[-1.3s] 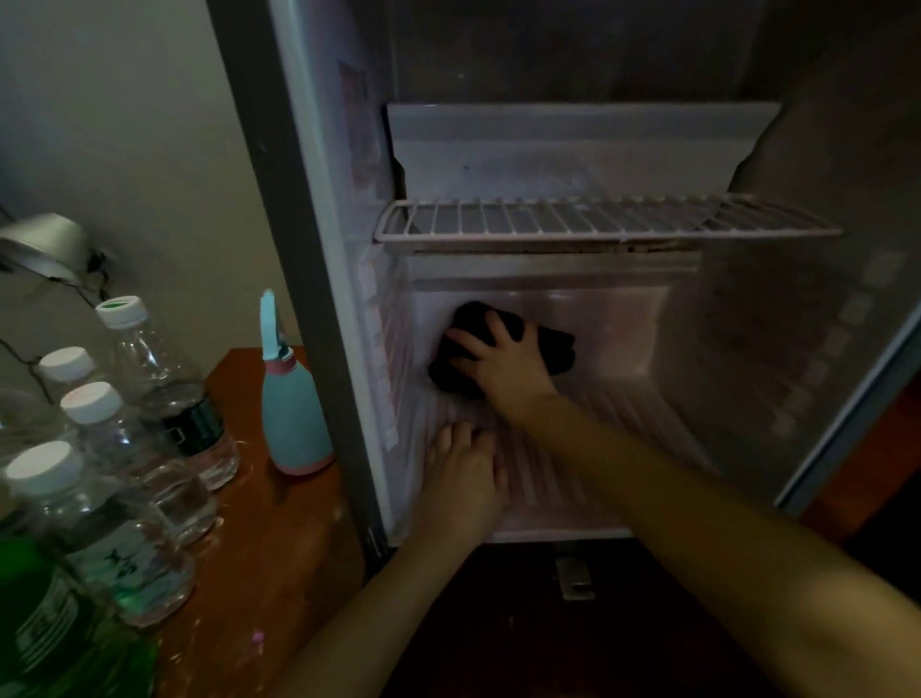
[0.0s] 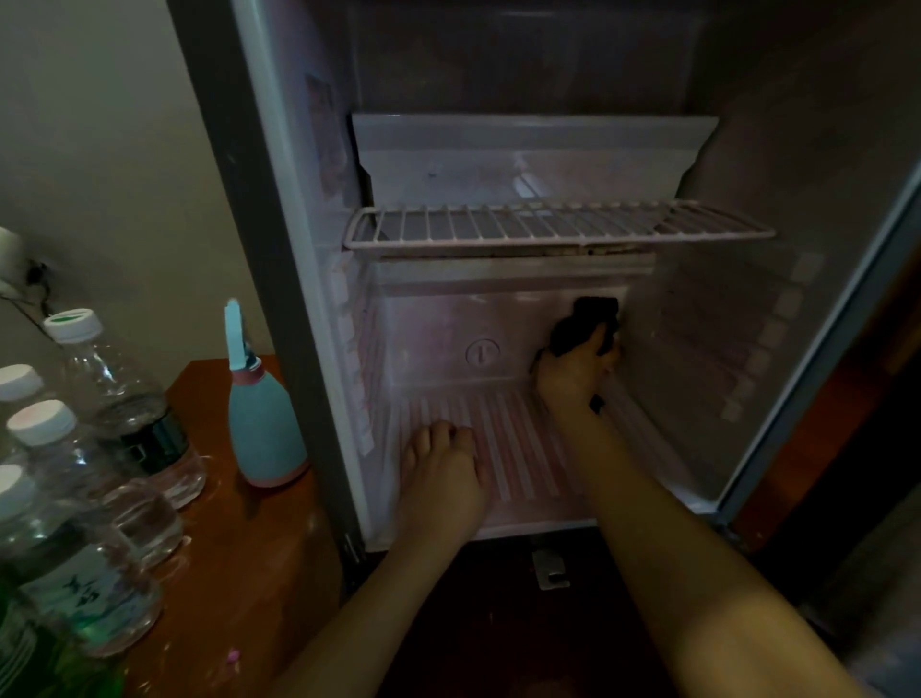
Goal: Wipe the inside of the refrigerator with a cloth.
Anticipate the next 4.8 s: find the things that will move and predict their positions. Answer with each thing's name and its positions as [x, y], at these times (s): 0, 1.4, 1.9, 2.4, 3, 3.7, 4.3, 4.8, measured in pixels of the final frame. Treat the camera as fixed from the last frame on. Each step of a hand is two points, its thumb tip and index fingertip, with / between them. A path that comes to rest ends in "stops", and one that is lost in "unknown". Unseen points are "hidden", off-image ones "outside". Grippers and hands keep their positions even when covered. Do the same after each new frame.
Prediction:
dark green cloth: [583, 334] [577, 340] [446, 347] [516, 361] [504, 394] [441, 313] [555, 309] [594, 337]
left hand: [475, 449]/[471, 425] [474, 447]/[470, 428] [478, 452]/[474, 435] [469, 450]/[468, 427] [470, 453]/[465, 423] [475, 468]/[458, 444] [473, 453]/[470, 434] [474, 453]/[468, 428]
right hand: [547, 348]/[601, 323] [550, 341]/[590, 321] [425, 371]/[406, 329] [491, 407]/[474, 374] [496, 414]/[498, 406] [422, 299]/[453, 289] [554, 299]/[552, 296] [556, 356]/[604, 320]

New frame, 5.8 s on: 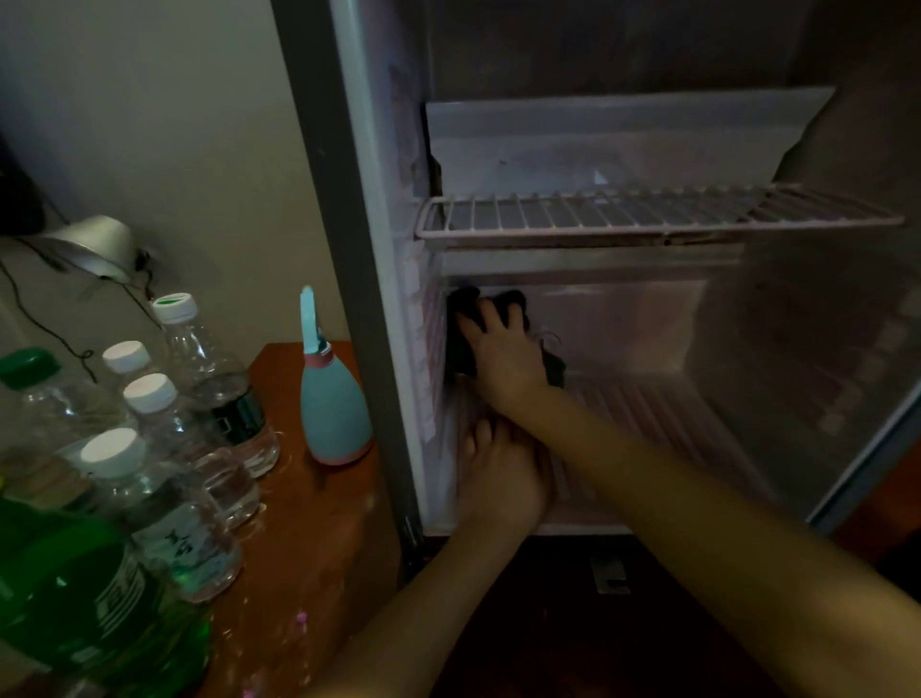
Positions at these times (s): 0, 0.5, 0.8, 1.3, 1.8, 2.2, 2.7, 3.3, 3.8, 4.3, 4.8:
dark green cloth: [489, 331] [551, 398] [569, 415] [483, 312] [451, 321] [446, 343] [481, 326] [540, 346] [472, 309] [461, 330] [451, 375]
left hand: [537, 444]/[529, 418] [535, 449]/[554, 436] [374, 341]/[376, 298] [353, 252]/[330, 197] [348, 251]/[332, 208] [352, 253]/[339, 226] [356, 252]/[342, 215] [357, 248]/[342, 221] [355, 249]/[345, 211] [359, 251]/[347, 217] [355, 247]/[338, 218]
right hand: [470, 362]/[459, 310] [540, 410]/[555, 378] [553, 405]/[547, 388] [460, 335]/[463, 257] [446, 366]/[429, 275] [443, 393]/[424, 297] [453, 313]/[454, 311] [515, 356]/[501, 328] [464, 346]/[447, 270] [456, 372]/[431, 298] [450, 427]/[423, 343]

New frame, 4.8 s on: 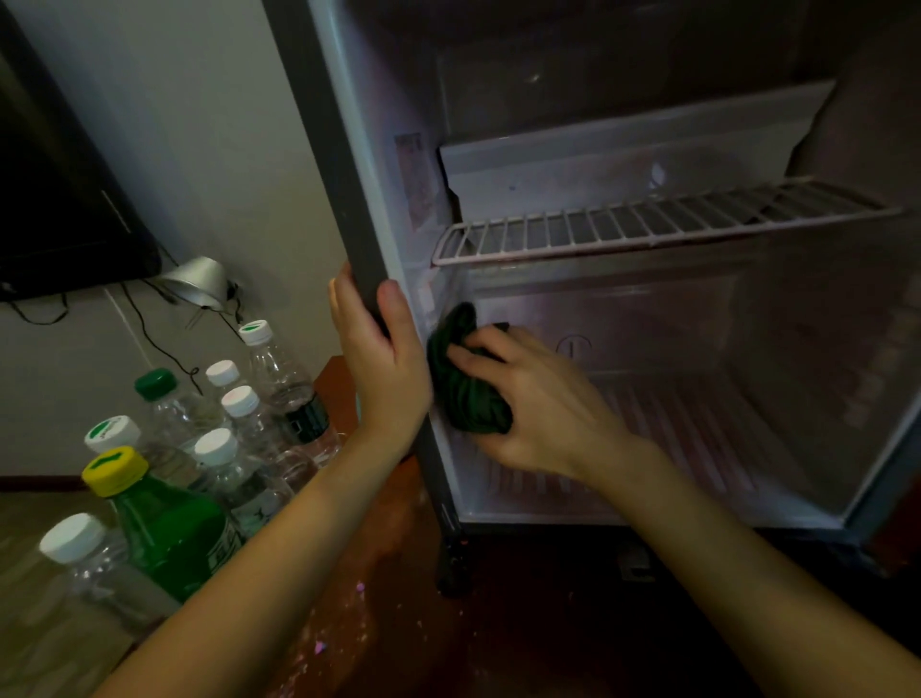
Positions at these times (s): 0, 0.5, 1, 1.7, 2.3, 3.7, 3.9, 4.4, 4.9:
dark green cloth: [468, 380] [525, 369] [497, 441] [494, 357] [486, 378] [503, 400] [494, 456] [516, 347] [480, 350]
right hand: [467, 424]/[444, 353] [498, 351]/[512, 376] [458, 466]/[443, 388] [485, 386]/[471, 315] [484, 417]/[464, 340] [485, 396]/[480, 391] [470, 478]/[445, 422] [493, 343]/[486, 326] [477, 384]/[463, 327]

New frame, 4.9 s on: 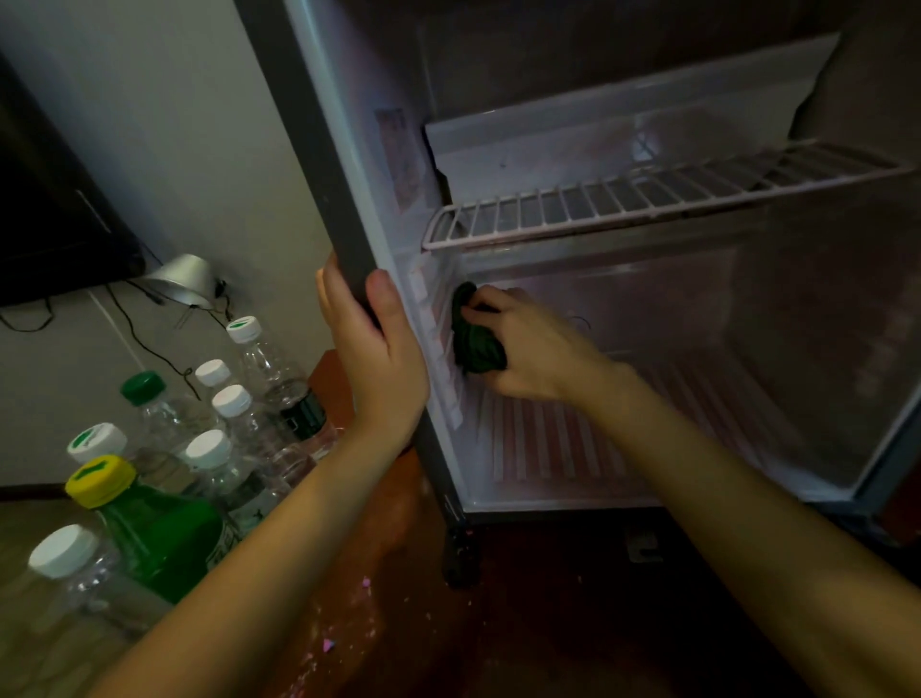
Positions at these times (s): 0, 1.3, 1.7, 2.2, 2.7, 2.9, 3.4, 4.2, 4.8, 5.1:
dark green cloth: [476, 337] [489, 364] [480, 377] [503, 412] [485, 361] [480, 356] [484, 356] [481, 360] [555, 430] [505, 364]
right hand: [474, 371]/[458, 314] [493, 398]/[460, 316] [483, 402]/[448, 345] [495, 435]/[458, 369] [485, 399]/[458, 330] [479, 394]/[461, 315] [477, 389]/[456, 316] [470, 396]/[447, 330] [540, 437]/[533, 418] [501, 403]/[478, 337]

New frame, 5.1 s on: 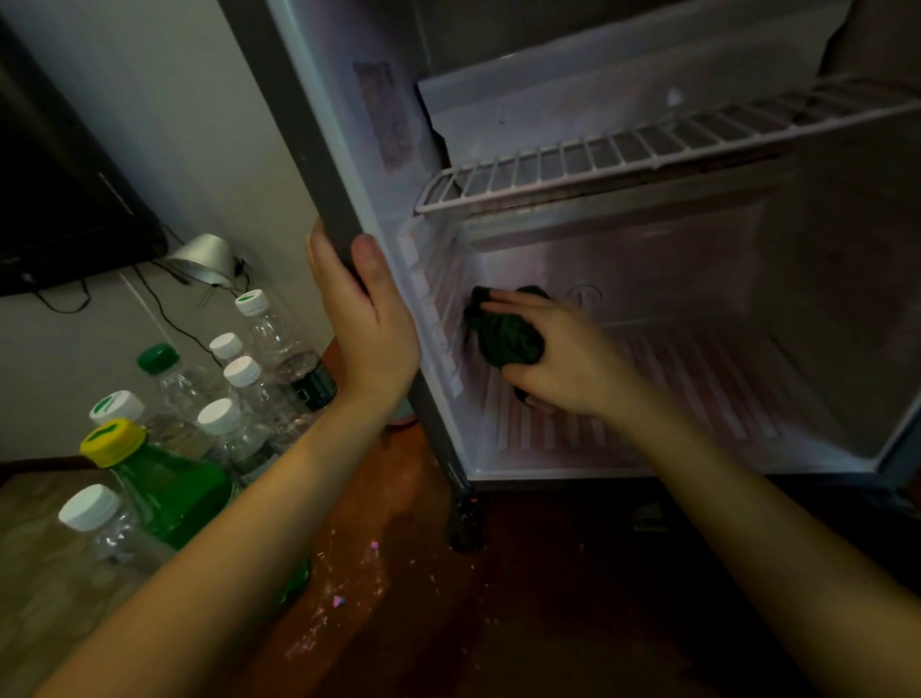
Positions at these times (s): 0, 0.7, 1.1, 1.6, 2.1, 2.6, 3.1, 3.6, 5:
dark green cloth: [507, 331] [487, 336] [491, 346] [463, 418] [532, 354] [498, 334] [497, 341] [481, 365] [474, 458]
right hand: [502, 370]/[480, 304] [482, 376]/[482, 297] [483, 382]/[475, 312] [453, 468]/[441, 388] [528, 387]/[508, 313] [503, 368]/[469, 301] [497, 380]/[462, 317] [473, 405]/[473, 321] [459, 499]/[452, 402]

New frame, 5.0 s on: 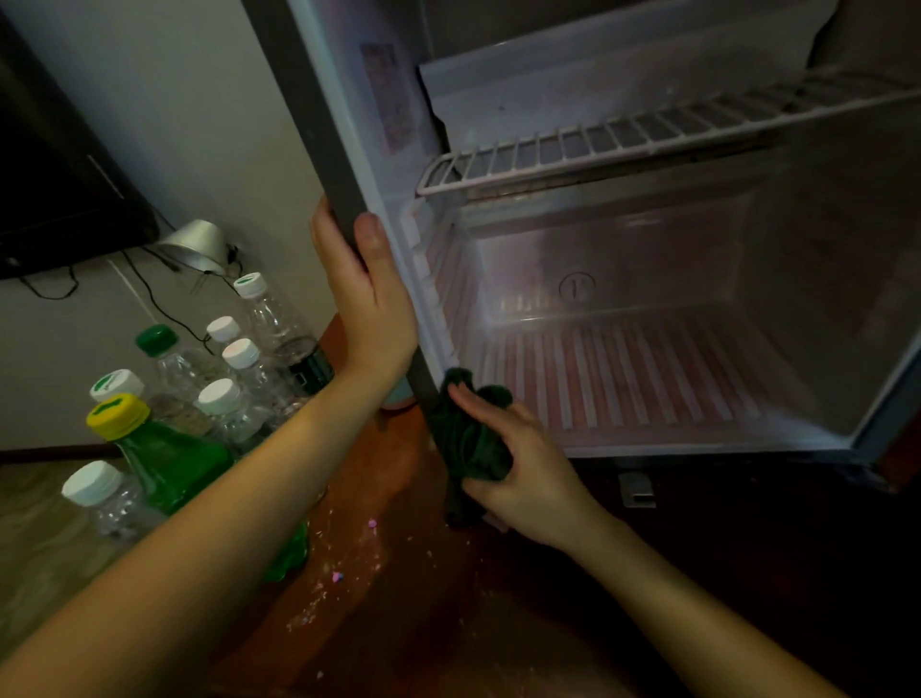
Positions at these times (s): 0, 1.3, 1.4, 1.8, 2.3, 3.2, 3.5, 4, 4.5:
dark green cloth: [472, 436] [502, 333] [496, 345] [520, 384] [510, 311] [494, 325] [494, 330] [483, 360] [515, 411]
right hand: [457, 476]/[451, 382] [486, 331]/[478, 314] [479, 346]/[473, 325] [508, 398]/[481, 359] [514, 344]/[490, 294] [492, 362]/[470, 306] [489, 363]/[489, 306] [481, 389]/[480, 338] [502, 431]/[504, 372]

